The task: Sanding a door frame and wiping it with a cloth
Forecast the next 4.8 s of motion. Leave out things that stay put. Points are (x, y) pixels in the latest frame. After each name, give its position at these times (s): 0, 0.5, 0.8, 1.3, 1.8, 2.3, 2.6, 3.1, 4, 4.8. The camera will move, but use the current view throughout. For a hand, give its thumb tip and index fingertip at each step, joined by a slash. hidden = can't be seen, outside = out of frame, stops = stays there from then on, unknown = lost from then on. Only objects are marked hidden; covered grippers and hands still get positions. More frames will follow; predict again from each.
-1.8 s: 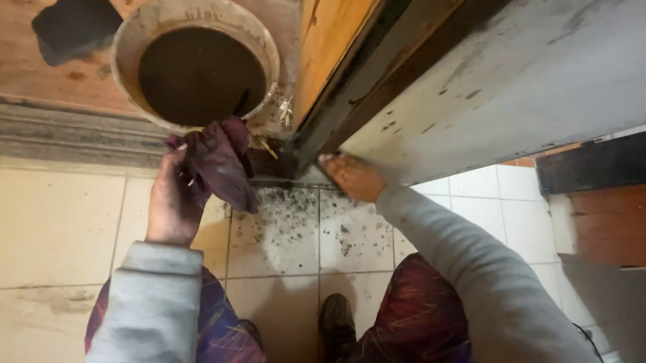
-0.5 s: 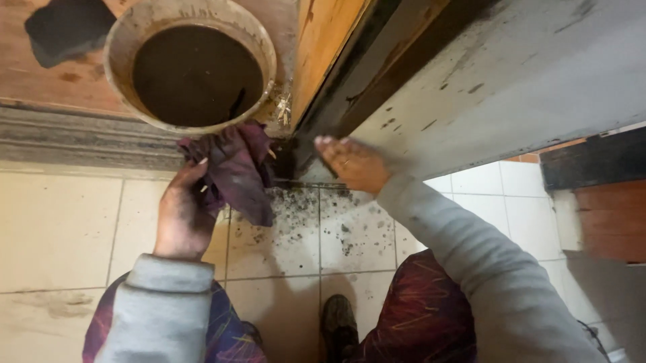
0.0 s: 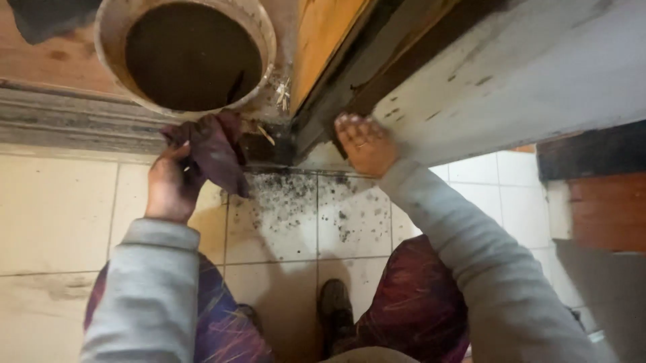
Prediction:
maroon cloth: (214, 149) (224, 171) (221, 161) (217, 169) (218, 159) (224, 157) (222, 164) (196, 152) (189, 151) (116, 146)
dark folded sandpaper piece: (346, 139) (330, 165) (337, 149) (328, 166) (370, 129) (408, 81) (429, 73) (379, 121) (401, 97) (416, 90)
left hand: (187, 149)/(191, 153) (199, 162)/(202, 156) (194, 160)/(198, 151) (190, 152)/(195, 155) (194, 152)/(195, 151) (195, 155)/(200, 143) (195, 160)/(203, 145) (165, 152)/(171, 138) (154, 156)/(158, 143) (86, 156)/(78, 140)
right hand: (342, 150)/(329, 130) (332, 161)/(317, 146) (339, 155)/(325, 134) (331, 161)/(318, 146) (367, 127)/(362, 103) (404, 95)/(397, 69) (426, 68)/(424, 40) (394, 97)/(375, 79) (417, 72)/(408, 49) (454, 73)/(434, 56)

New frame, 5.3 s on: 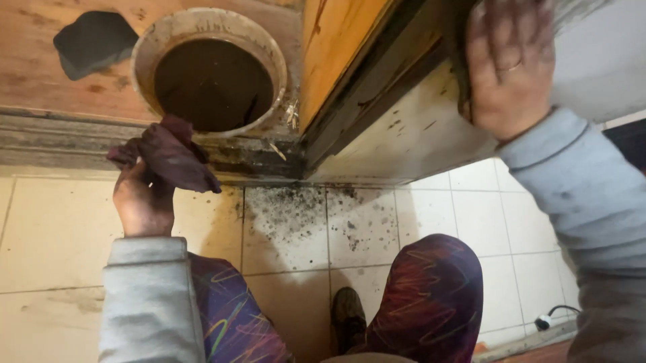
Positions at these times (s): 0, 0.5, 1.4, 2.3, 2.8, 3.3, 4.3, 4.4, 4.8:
maroon cloth: (170, 155) (177, 158) (192, 157) (189, 159) (198, 148) (267, 121) (522, 21) (403, 89) (440, 76)
dark folded sandpaper piece: (466, 55) (426, 101) (505, 29) (396, 93) (333, 196) (311, 214) (311, 231) (322, 229) (316, 233)
left hand: (136, 161)/(141, 150) (139, 156)/(154, 145) (151, 144)/(168, 140) (145, 141)/(163, 135) (173, 133)/(160, 124) unknown
right hand: (458, 46)/(456, 19) (439, 100)/(429, 79) (500, 64)/(475, 10) (395, 115)/(386, 92) (328, 208)/(318, 175) (315, 225)/(296, 191) (330, 247)/(308, 216) (335, 244)/(313, 214) (334, 249)/(309, 219)

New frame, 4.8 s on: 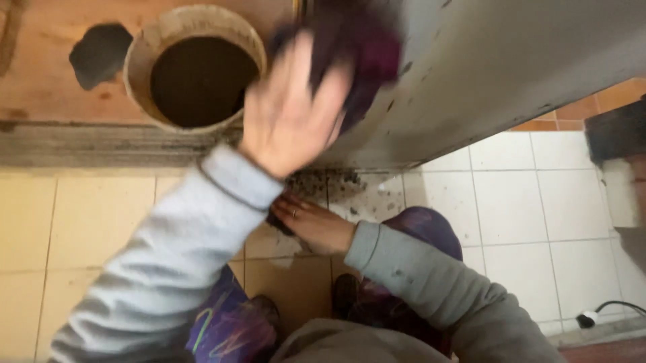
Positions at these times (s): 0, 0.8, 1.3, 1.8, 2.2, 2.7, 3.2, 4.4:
maroon cloth: (353, 61) (309, 134) (326, 131) (162, 169) (188, 248) (210, 250) stops
dark folded sandpaper piece: (282, 222) (299, 229) (300, 227) (306, 227) (309, 213) (309, 182) (295, 177) (278, 179)
left hand: (336, 82)/(347, 58) (294, 146)/(309, 131) (322, 150)/(334, 141) (156, 170)/(136, 155) (177, 240)/(176, 252) (207, 262)/(197, 247) stops
right hand: (300, 237)/(274, 208) (304, 242)/(297, 219) (307, 237)/(297, 221) (312, 234)/(304, 225) (304, 218)/(306, 211) (296, 175)/(308, 173) (287, 176)/(299, 175) (269, 177)/(268, 170)

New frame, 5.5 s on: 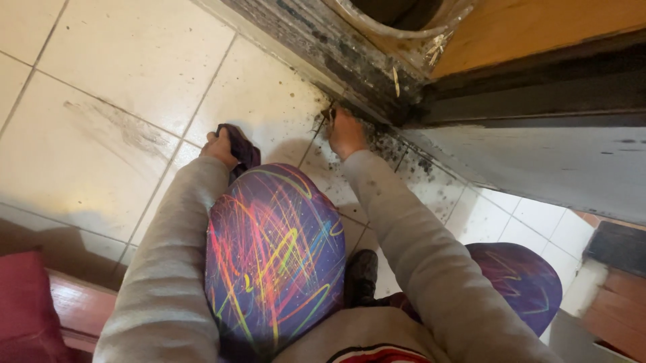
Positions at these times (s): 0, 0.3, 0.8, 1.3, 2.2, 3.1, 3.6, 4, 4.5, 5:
dark folded sandpaper piece: (330, 119) (330, 122) (334, 122) (353, 114) outside outside outside outside outside outside
right hand: (330, 121)/(335, 117) (338, 110)/(343, 120) (344, 117)/(350, 121) (365, 113)/(368, 115) outside outside outside outside outside outside

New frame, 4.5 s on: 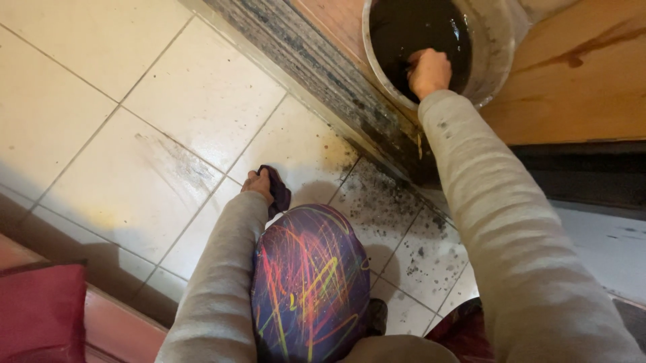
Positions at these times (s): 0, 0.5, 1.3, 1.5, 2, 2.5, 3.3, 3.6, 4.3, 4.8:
maroon cloth: (276, 189) (275, 190) (274, 185) (277, 184) (277, 182) (269, 185) (267, 176) (281, 178) (268, 176) (275, 176)
dark folded sandpaper piece: (413, 69) (409, 72) (456, 87) (463, 98) (467, 109) (534, 237) (571, 226) (507, 212) (506, 219) (553, 220)
left hand: (266, 192)/(264, 175) (266, 189)/(264, 173) (269, 194)/(264, 171) (270, 195)/(265, 170) (272, 196)/(267, 168) (271, 197)/(264, 174) (267, 189)/(261, 160) (287, 199)/(275, 167) (271, 161)/(252, 169) (288, 195)/(268, 178)
right hand: (415, 69)/(412, 61) (417, 78)/(412, 63) (470, 82)/(476, 70) (476, 81)/(481, 84) (470, 87)/(469, 84) (521, 224)/(556, 203) (562, 220)/(567, 197) (512, 217)/(510, 194) (511, 225)/(501, 199) (543, 213)/(553, 193)

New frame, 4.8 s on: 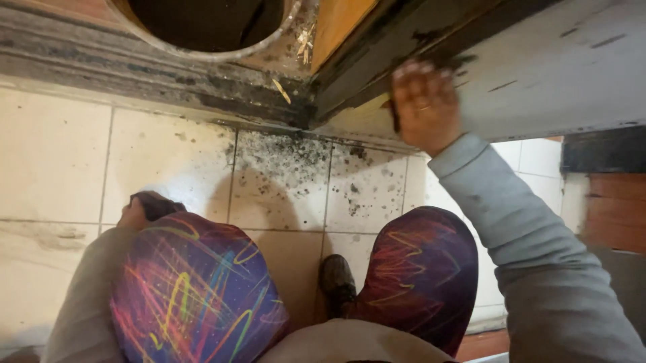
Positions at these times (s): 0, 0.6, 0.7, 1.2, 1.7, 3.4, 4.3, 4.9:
maroon cloth: (158, 205) (170, 212) (169, 214) (166, 208) stops
dark folded sandpaper piece: (404, 99) (351, 145) (356, 142) (367, 121) (359, 136) (359, 133) (400, 106) (388, 115)
left hand: (182, 215)/(156, 210) (178, 231)/(156, 211) (176, 228)/(155, 208) (170, 224)/(146, 201) (170, 228)/(146, 206) (174, 233)/(160, 207) (177, 248)/(161, 211) (177, 237)/(165, 210)
right hand: (391, 97)/(389, 71) (353, 139)/(342, 130) (358, 136)/(347, 122) (360, 119)/(348, 103) (354, 134)/(335, 118) (377, 116)/(363, 103) (388, 111)/(382, 88) (390, 103)/(380, 83)

